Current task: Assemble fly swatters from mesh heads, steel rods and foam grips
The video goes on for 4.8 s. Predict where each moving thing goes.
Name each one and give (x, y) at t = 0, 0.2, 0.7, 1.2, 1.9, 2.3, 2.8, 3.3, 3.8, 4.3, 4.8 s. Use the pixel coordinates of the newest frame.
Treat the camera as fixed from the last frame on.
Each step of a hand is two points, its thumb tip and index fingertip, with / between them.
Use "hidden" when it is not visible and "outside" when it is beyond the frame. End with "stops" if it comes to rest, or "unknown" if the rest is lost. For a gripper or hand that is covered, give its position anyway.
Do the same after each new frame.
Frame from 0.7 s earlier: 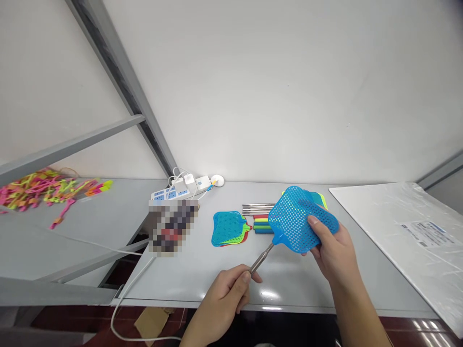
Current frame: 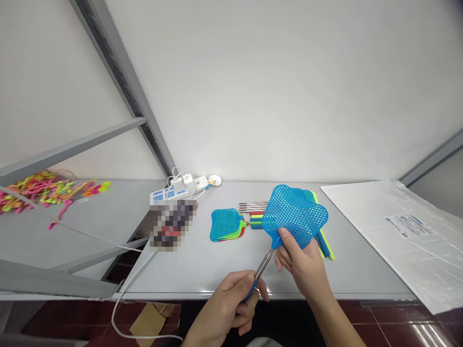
blue mesh swatter head: (293, 216) (297, 216) (312, 233) (342, 297) (420, 323) (418, 334) (378, 238) (371, 204) (379, 202) (388, 200) (457, 221)
steel rod with blue grip: (255, 281) (256, 280) (257, 275) (255, 324) (233, 331) (259, 317) (250, 261) (286, 245) (280, 232) (274, 230) (286, 233)
left hand: (254, 271)/(266, 297) (257, 270)/(265, 298) (263, 275)/(265, 293) outside/(253, 303) (203, 336)/(212, 323) (226, 322)/(240, 316) (183, 277)/(198, 271) (214, 254)/(226, 253) (190, 237)/(201, 237) (176, 236)/(181, 236) (193, 232)/(205, 228)
right hand: (281, 228)/(290, 248) (285, 228)/(295, 251) (287, 249)/(282, 255) (306, 299)/(294, 298) (350, 293)/(341, 288) (300, 306)/(288, 305) (310, 241)/(300, 240) (280, 241)/(273, 244) (322, 223)/(314, 227) (318, 221)/(311, 224) (298, 228)/(290, 231)

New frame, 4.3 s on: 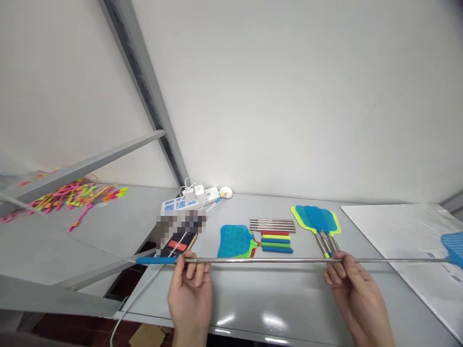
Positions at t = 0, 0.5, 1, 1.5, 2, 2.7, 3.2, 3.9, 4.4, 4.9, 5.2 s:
blue mesh swatter head: (454, 248) outside outside outside outside outside (433, 254) (372, 250) (313, 240) (362, 221) (344, 192)
steel rod with blue grip: (293, 260) (306, 266) (328, 268) (322, 268) (307, 273) (328, 291) (283, 262) (265, 260) (244, 255) (293, 261) (361, 246)
left hand: (185, 255)/(191, 255) (203, 253)/(216, 249) (200, 261)/(213, 266) (208, 262)/(224, 268) (197, 267)/(215, 274) (222, 265)/(240, 275) (204, 257)/(221, 260) (223, 254)/(238, 255) (229, 249)/(245, 250) (292, 267)/(297, 285) (284, 267)/(281, 287)
right hand: (347, 255)/(337, 257) (323, 262)/(312, 263) (331, 264)/(323, 267) (306, 270)/(297, 263) (294, 275)/(293, 274) (267, 286)/(271, 283) (312, 260)/(306, 256) (322, 253)/(302, 245) (294, 253)/(291, 259) (310, 252)/(299, 250) (357, 240)/(351, 230)

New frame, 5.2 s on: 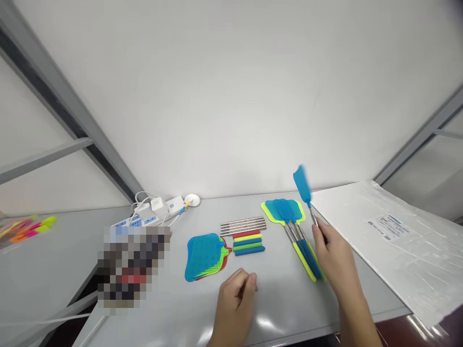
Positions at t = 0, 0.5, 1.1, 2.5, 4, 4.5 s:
blue mesh swatter head: (302, 184) (282, 206) stops
steel rod with blue grip: (320, 232) (298, 237) hidden (305, 250) stops
blue foam grip: (250, 251) (250, 251) (250, 251) (236, 300) (243, 278) (247, 274)
telescopic steel rod: hidden hidden (243, 222) (273, 221) (249, 251) (253, 256)
left hand: (253, 274)/(252, 297) (235, 278)/(234, 301) (243, 276)/(247, 280) (226, 306)/(226, 303) (235, 284)/(236, 265) (252, 276)/(260, 266)
right hand: (315, 229)/(310, 219) (296, 235)/(294, 226) (269, 223)/(265, 222) (272, 217)/(271, 216) (238, 240)/(248, 263) (238, 248)/(250, 268)

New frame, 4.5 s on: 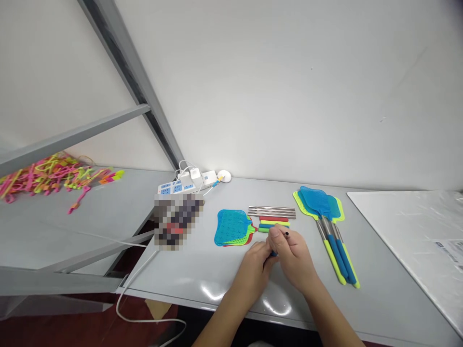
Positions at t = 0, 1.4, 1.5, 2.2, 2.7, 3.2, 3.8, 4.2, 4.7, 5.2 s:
blue foam grip: (273, 254) (188, 265) (188, 262) (187, 262) (187, 261) (193, 251) (251, 198) (253, 220) stops
telescopic steel rod: (283, 239) (192, 235) (193, 232) (193, 232) (193, 231) (197, 225) (276, 185) (276, 212) stops
blue mesh swatter head: (231, 227) (231, 227) (231, 227) (229, 227) (228, 227) (239, 203) (338, 182) (324, 197) (324, 201) (325, 204)
left hand: (276, 256)/(286, 250) (194, 257)/(200, 254) (193, 255)/(199, 255) (193, 255)/(200, 257) (195, 252)/(200, 260) (201, 243)/(208, 252) (263, 196)/(253, 208) (262, 220)/(254, 228) stops
right hand: (272, 229)/(280, 249) (218, 246)/(219, 212) (217, 245)/(218, 211) (220, 237)/(219, 213) (216, 242)/(219, 226) (240, 201)/(239, 202) (358, 201)/(361, 207) (345, 210)/(350, 217) (347, 211)/(351, 220) (328, 210)/(325, 215)

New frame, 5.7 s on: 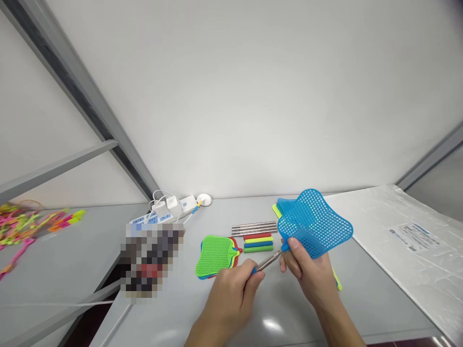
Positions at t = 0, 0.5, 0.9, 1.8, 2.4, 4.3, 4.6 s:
blue foam grip: (250, 275) (247, 345) outside hidden hidden outside outside
telescopic steel rod: (269, 260) (263, 322) outside outside outside outside outside
blue mesh swatter head: (314, 224) (304, 267) (335, 337) hidden hidden outside outside
left hand: (259, 273)/(253, 288) (235, 335)/(259, 328) outside unknown
right hand: (289, 239)/(292, 251) (267, 293)/(270, 306) outside outside outside unknown

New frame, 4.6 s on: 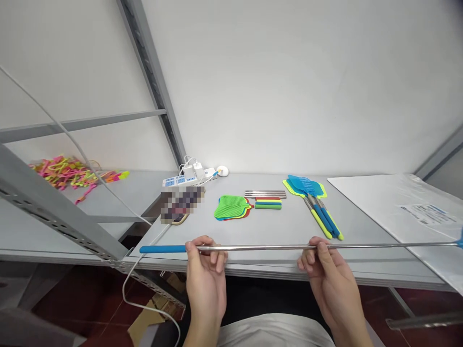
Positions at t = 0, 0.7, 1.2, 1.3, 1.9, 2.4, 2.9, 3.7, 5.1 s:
blue foam grip: (163, 249) (189, 255) (204, 254) (230, 258) (190, 257) (201, 254) (224, 251) (335, 212) hidden
telescopic steel rod: (315, 247) (324, 258) (327, 269) (343, 289) (280, 254) (257, 247) (266, 250) (324, 188) hidden
blue mesh swatter head: (460, 239) (443, 251) (450, 267) (452, 309) (384, 247) (332, 234) (328, 244) (315, 170) (301, 183)
left hand: (189, 241)/(208, 240) (200, 252)/(219, 253) (208, 249)/(225, 257) (232, 251)/(250, 261) (199, 251)/(217, 252) (202, 249)/(219, 246) (236, 248)/(252, 250) (245, 224)/(248, 227) (246, 220)/(249, 228)
right hand: (323, 242)/(312, 243) (300, 258)/(293, 254) (295, 268)/(296, 266) (281, 276)/(284, 274) (310, 250)/(307, 251) (333, 254)/(309, 246) (298, 253)/(291, 252) (317, 190)/(321, 188) (260, 191)/(260, 185)

